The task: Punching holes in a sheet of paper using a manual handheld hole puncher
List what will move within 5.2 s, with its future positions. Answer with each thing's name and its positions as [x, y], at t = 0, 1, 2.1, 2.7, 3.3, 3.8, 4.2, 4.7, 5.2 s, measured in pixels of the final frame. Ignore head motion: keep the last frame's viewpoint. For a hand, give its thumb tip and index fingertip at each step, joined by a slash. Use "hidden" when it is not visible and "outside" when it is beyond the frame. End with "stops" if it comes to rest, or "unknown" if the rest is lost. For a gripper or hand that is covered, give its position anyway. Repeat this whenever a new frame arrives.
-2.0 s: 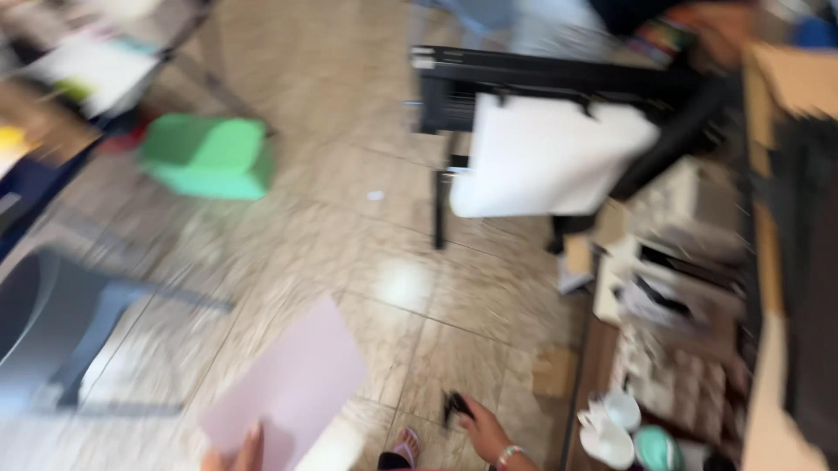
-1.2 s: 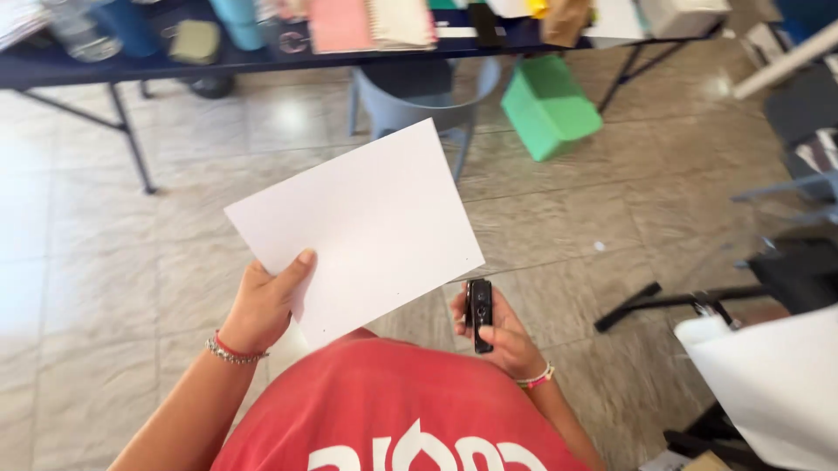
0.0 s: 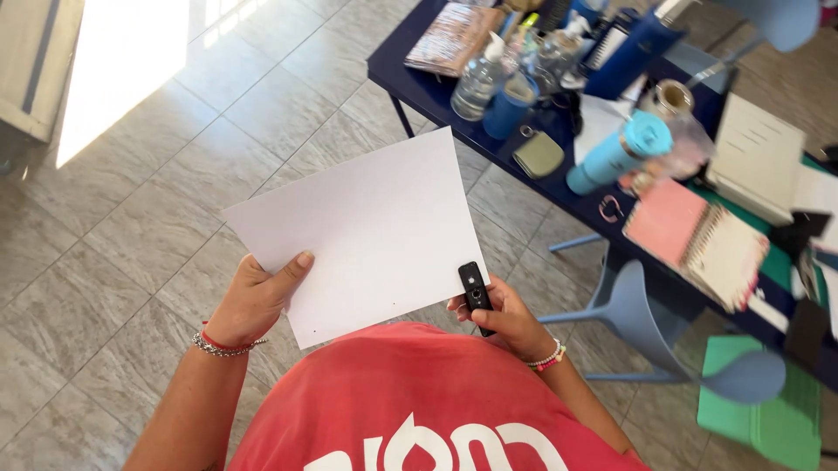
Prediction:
white sheet of paper: [365, 237] outside outside outside outside outside outside outside outside
black handheld hole puncher: [477, 296] [281, 62] outside outside outside outside outside stops
left hand: [318, 242]/[324, 254] outside outside outside outside outside outside outside outside
right hand: [473, 317]/[464, 286] [276, 59]/[275, 59] outside outside outside outside outside outside outside

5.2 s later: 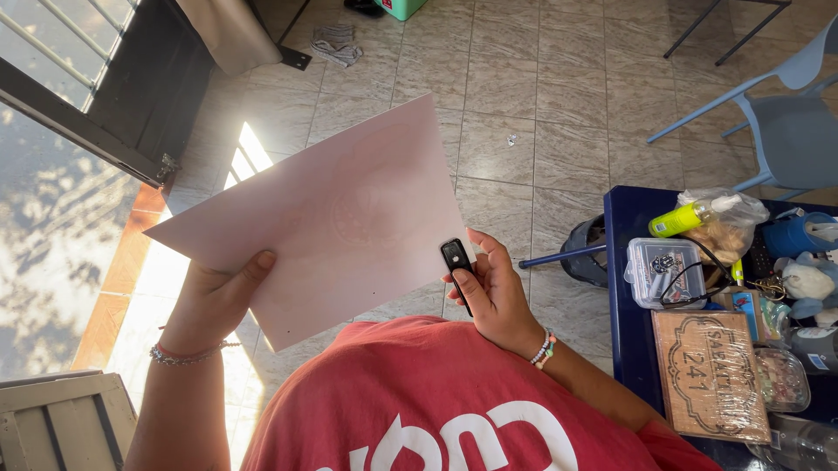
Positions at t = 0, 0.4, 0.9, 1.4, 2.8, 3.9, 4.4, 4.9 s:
white sheet of paper: [331, 225] [334, 233] [336, 223] [345, 210] [437, 99] outside outside outside
black handheld hole puncher: [458, 271] [455, 272] [465, 267] [476, 265] [539, 185] [527, 47] [554, 28] [591, 22]
left hand: [272, 243]/[288, 245] [277, 246]/[293, 248] [278, 242]/[292, 243] [304, 246]/[306, 249] [399, 124]/[395, 119] outside outside outside
right hand: [459, 273]/[468, 236] [457, 266]/[454, 281] [468, 265]/[466, 277] [479, 262]/[476, 282] [542, 181]/[519, 181] [522, 48]/[525, 45] [557, 23]/[554, 26] [594, 17]/[576, 33]

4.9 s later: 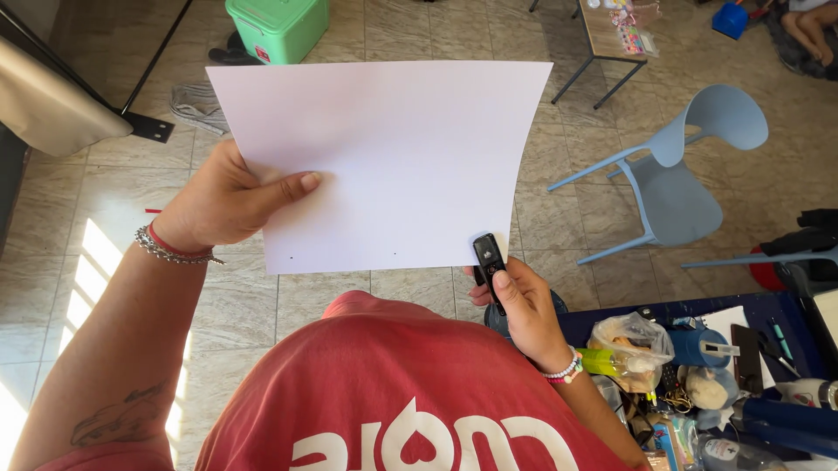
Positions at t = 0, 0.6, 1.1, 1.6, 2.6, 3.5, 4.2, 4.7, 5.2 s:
white sheet of paper: [384, 167] [399, 186] [395, 202] [391, 207] [392, 199] [446, 205] [434, 200] stops
black handheld hole puncher: [492, 267] [516, 264] [516, 269] [513, 274] [496, 280] [467, 297] [466, 294] [461, 294] [458, 293]
left hand: [323, 176]/[329, 159] [342, 204]/[346, 186] [335, 221]/[342, 203] [333, 227]/[339, 210] [317, 217]/[322, 208] [376, 232]/[379, 229] [384, 261]/[373, 234] [381, 268]/[373, 232] [377, 267]/[371, 234]
right hand: [496, 271]/[476, 269] [522, 268]/[492, 270] [521, 277]/[505, 284] [516, 280]/[512, 293] [496, 285]/[493, 250] [460, 306]/[450, 299] [462, 304]/[450, 298] [460, 296]/[442, 304] [453, 297]/[442, 312]

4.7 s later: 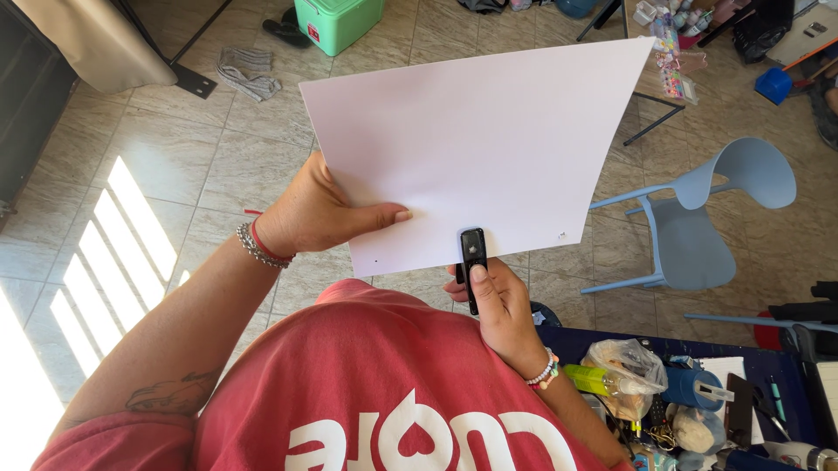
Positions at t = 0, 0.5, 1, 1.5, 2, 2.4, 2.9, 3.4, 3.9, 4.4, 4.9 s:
white sheet of paper: [471, 158] [470, 154] [464, 147] [463, 138] [466, 140] [466, 146] [475, 156] [472, 152] [474, 162] [474, 166] [473, 169]
left hand: [406, 214]/[406, 178] [403, 214]/[404, 180] [406, 205]/[403, 170] [407, 192]/[402, 169] [401, 186]/[395, 168] [396, 194]/[391, 183] [405, 190]/[403, 177] [401, 185]/[400, 168] [401, 195]/[403, 180] [400, 201]/[402, 182] [396, 200]/[399, 181]
right hand: [473, 264]/[453, 272] [466, 263]/[452, 278] [475, 259]/[467, 278] [475, 259]/[465, 279] [472, 251]/[455, 254] [477, 252]/[456, 261] [476, 258]/[457, 266] [476, 260]/[452, 261] [476, 266]/[452, 274] [478, 267]/[459, 283] [478, 268]/[459, 288]

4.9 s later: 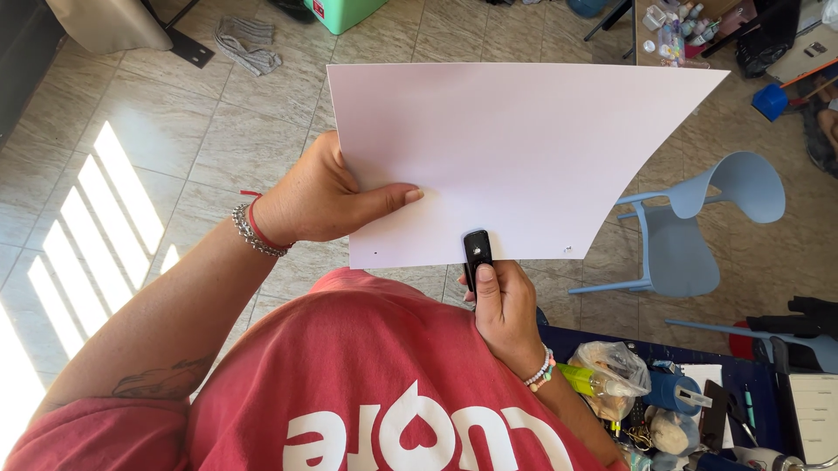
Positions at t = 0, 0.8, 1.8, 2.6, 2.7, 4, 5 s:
white sheet of paper: [494, 165] [488, 158] [485, 97] [536, 118] [532, 119] [540, 129] [540, 127]
black handheld hole puncher: [478, 262] [481, 261] [453, 259] [453, 258] [454, 259] [457, 259] [463, 255]
left hand: [412, 192]/[417, 172] [411, 194]/[414, 174] [415, 142]/[414, 129] [472, 161]/[471, 156] [469, 161]/[472, 156] [462, 185]/[474, 178] [468, 182]/[481, 175]
right hand: [486, 266]/[464, 284] [487, 262]/[475, 291] [462, 267]/[463, 227] [457, 257]/[433, 268] [460, 257]/[436, 267] [466, 257]/[439, 274] [470, 253]/[457, 277]

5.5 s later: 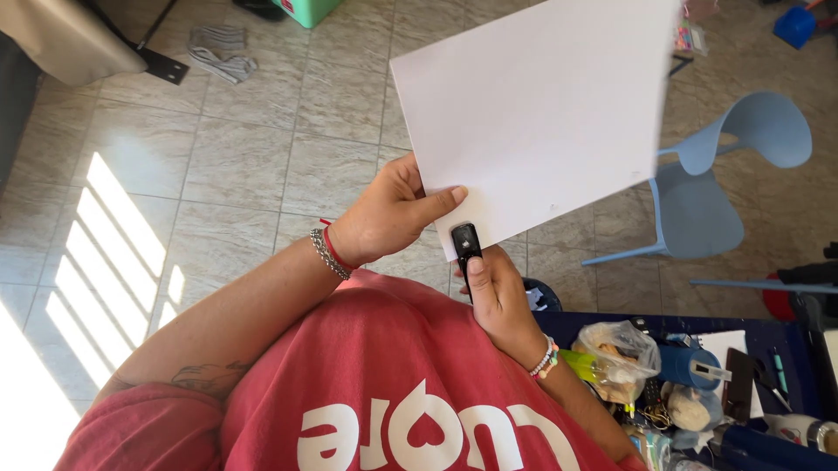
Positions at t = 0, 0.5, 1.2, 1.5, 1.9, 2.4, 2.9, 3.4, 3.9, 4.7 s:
white sheet of paper: [540, 115] [618, 88] outside outside outside outside outside outside outside outside
black handheld hole puncher: [467, 256] [527, 210] [563, 78] [575, 70] [620, 56] [661, 70] [677, 80] [712, 100] [762, 117] outside
left hand: [473, 187]/[480, 170] [540, 138]/[550, 130] [597, 14]/[613, 10] outside outside [705, 4]/[715, 6] [730, 10]/[741, 11] [783, 23]/[795, 18] outside outside
right hand: [478, 253]/[460, 273] [537, 209]/[514, 224] [576, 71]/[553, 99] [587, 64]/[566, 91] [629, 48]/[600, 77] [676, 60]/[647, 92] [688, 75]/[665, 105] [728, 96]/[707, 125] [776, 112]/[747, 134] outside

